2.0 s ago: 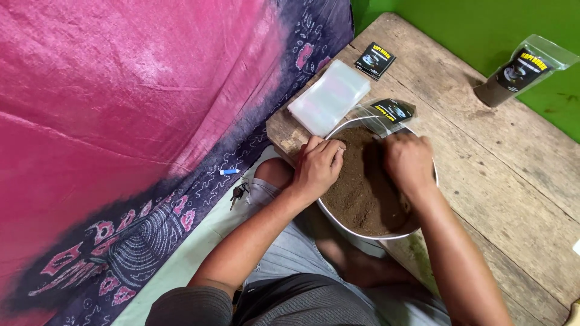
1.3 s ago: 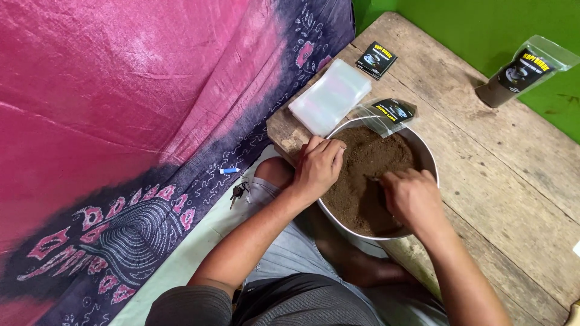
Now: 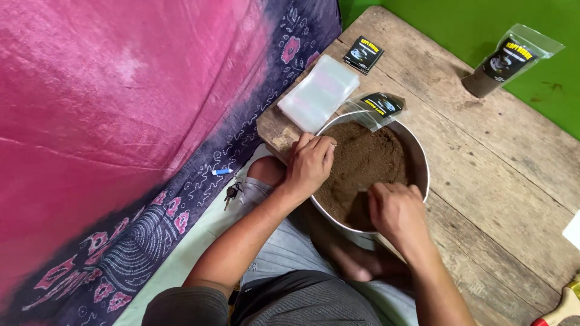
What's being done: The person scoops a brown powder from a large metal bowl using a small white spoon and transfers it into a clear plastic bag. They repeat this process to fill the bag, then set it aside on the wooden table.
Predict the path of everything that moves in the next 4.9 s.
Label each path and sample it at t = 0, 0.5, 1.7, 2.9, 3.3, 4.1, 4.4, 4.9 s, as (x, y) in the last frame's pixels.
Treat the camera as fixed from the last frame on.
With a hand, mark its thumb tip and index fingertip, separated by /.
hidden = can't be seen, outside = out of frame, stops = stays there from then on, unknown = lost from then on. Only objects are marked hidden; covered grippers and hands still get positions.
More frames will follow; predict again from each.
small metal spoon: (369, 191) (379, 163) (378, 149) (382, 165) (389, 145) (364, 200) (372, 177) (385, 149)
right hand: (371, 198)/(377, 203) (380, 173)/(388, 175) (384, 146)/(389, 156) (391, 176)/(395, 177) (399, 156)/(399, 154) (369, 207)/(376, 205) (377, 188)/(383, 186) (388, 155)/(393, 157)

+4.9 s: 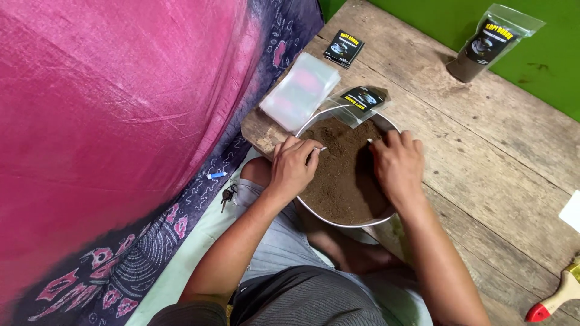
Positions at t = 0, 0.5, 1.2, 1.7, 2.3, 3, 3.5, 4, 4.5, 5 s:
small metal spoon: (372, 142) (359, 141) (364, 169) (363, 181) (368, 183) (370, 198) (364, 206) (351, 215) (356, 203) (361, 192)
small metal spoon: (322, 149) (322, 146) (325, 171) (327, 189) hidden hidden hidden (328, 189) (323, 185) (320, 176)
left hand: (314, 154)/(319, 149) (315, 151)/(321, 147) (334, 178)/(333, 182) (326, 192)/(323, 192) (324, 173)/(321, 176) (333, 183)/(328, 184) (332, 186)/(325, 185) (328, 186)/(324, 185) (320, 187)/(324, 185) (320, 179)/(322, 175)
right hand: (374, 149)/(380, 150) (366, 149)/(369, 153) (369, 173)/(372, 177) (370, 184)/(376, 184) (366, 189)/(381, 193) (369, 205)/(373, 204) (364, 213)/(365, 209) (358, 212)/(357, 212) (360, 204)/(361, 205) (364, 196)/(365, 196)

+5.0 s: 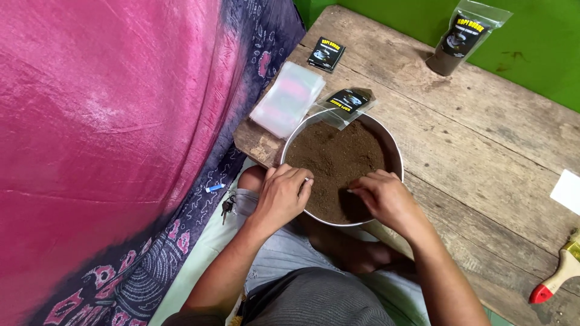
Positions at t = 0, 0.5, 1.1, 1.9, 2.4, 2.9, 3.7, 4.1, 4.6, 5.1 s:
small metal spoon: (352, 191) (361, 166) (362, 142) (337, 199) (356, 137) (353, 159) (343, 154) (335, 135) (334, 188) (355, 187)
small metal spoon: (309, 179) (304, 175) (311, 152) (306, 164) (305, 161) (301, 160) (300, 160) (300, 160) (298, 159) (303, 168)
left hand: (309, 182)/(311, 178) (306, 178)/(309, 173) (313, 164)/(316, 158) (306, 173)/(309, 166) (304, 170)/(308, 162) (301, 169)/(304, 161) (301, 169)/(304, 160) (300, 169)/(304, 160) (299, 167)/(300, 159) (308, 180)/(306, 180)
right hand: (354, 195)/(355, 195) (364, 181)/(367, 177) (362, 160)/(359, 154) (341, 208)/(336, 203) (359, 147)/(359, 145) (362, 177)/(358, 170) (354, 167)/(351, 158) (344, 145)/(345, 143) (350, 188)/(348, 188) (358, 194)/(359, 193)

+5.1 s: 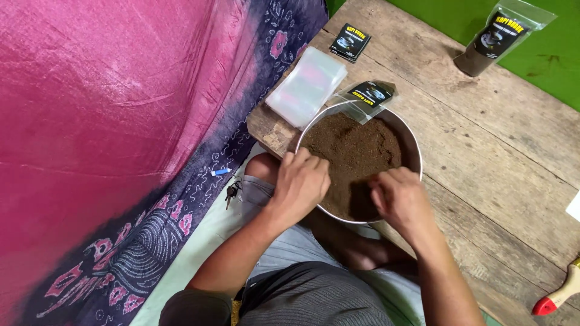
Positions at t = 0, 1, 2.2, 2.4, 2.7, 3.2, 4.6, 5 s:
small metal spoon: (372, 183) (340, 203) (359, 146) (341, 175) (374, 171) (369, 170) (360, 161) (347, 167)
small metal spoon: (323, 159) (331, 179) (326, 146) (322, 145) hidden hidden hidden hidden
left hand: (327, 172)/(324, 171) (329, 177)/(328, 174) (323, 156)/(330, 149) (323, 156)/(328, 150) (339, 172)/(344, 171) (328, 162)/(332, 160) (322, 147)/(325, 142) (326, 148)/(328, 143)
right hand: (374, 191)/(376, 190) (350, 197)/(354, 195) (367, 161)/(362, 157) (359, 182)/(350, 177) (383, 184)/(377, 176) (378, 179)/(374, 175) (373, 168)/(372, 166) (358, 173)/(355, 171)

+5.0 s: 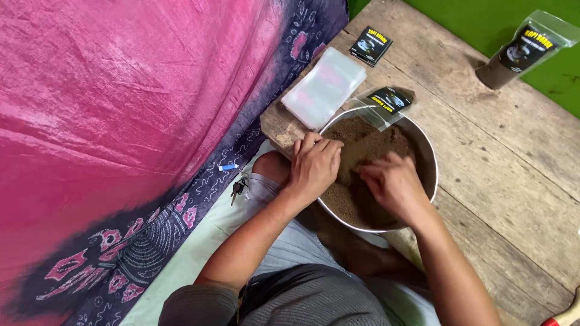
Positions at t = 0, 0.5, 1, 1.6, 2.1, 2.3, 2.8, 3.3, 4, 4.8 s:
small metal spoon: (358, 170) (391, 186) (367, 218) (360, 196) (373, 171) (345, 205) (363, 194) (368, 173) (397, 157) (368, 192)
left hand: (338, 150)/(341, 146) (337, 151)/(342, 147) (338, 152)/(342, 148) (336, 149)/(341, 148) (335, 151)/(338, 148) (335, 151)/(338, 148) (334, 150)/(339, 148) (336, 148)/(341, 146) (348, 156)/(351, 156) (339, 155)/(344, 151)
right hand: (369, 177)/(366, 175) (389, 192)/(392, 195) (374, 211)/(376, 211) (366, 191)/(373, 191) (376, 178)/(381, 178) (356, 197)/(363, 199) (368, 197)/(371, 197) (380, 178)/(379, 176) (403, 169)/(397, 160) (376, 204)/(375, 200)

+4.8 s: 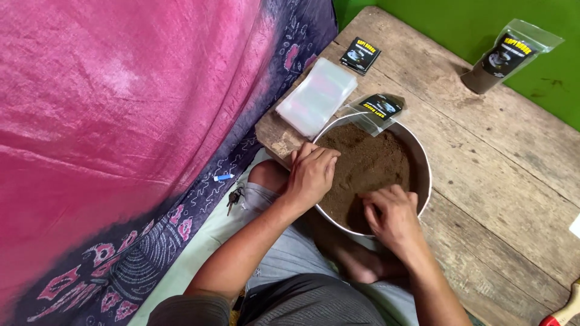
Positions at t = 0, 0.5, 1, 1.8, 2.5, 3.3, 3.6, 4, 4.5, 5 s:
small metal spoon: (362, 196) (375, 157) (353, 180) (380, 177) (382, 180) (373, 200) (357, 223) (375, 170) (376, 169) (380, 148)
left hand: (332, 160)/(337, 156) (334, 159)/(339, 156) (330, 154)/(335, 148) (335, 185)/(333, 183) (350, 187)/(346, 188) (325, 159)/(327, 155) (328, 160)/(330, 156) stops
right hand: (370, 207)/(368, 203) (386, 166)/(384, 160) (364, 185)/(360, 182) (388, 187)/(385, 182) (388, 184)/(387, 182) (375, 207)/(378, 206) (368, 217)/(370, 215) (380, 171)/(384, 175) (380, 171)/(384, 173) (391, 153)/(390, 155)

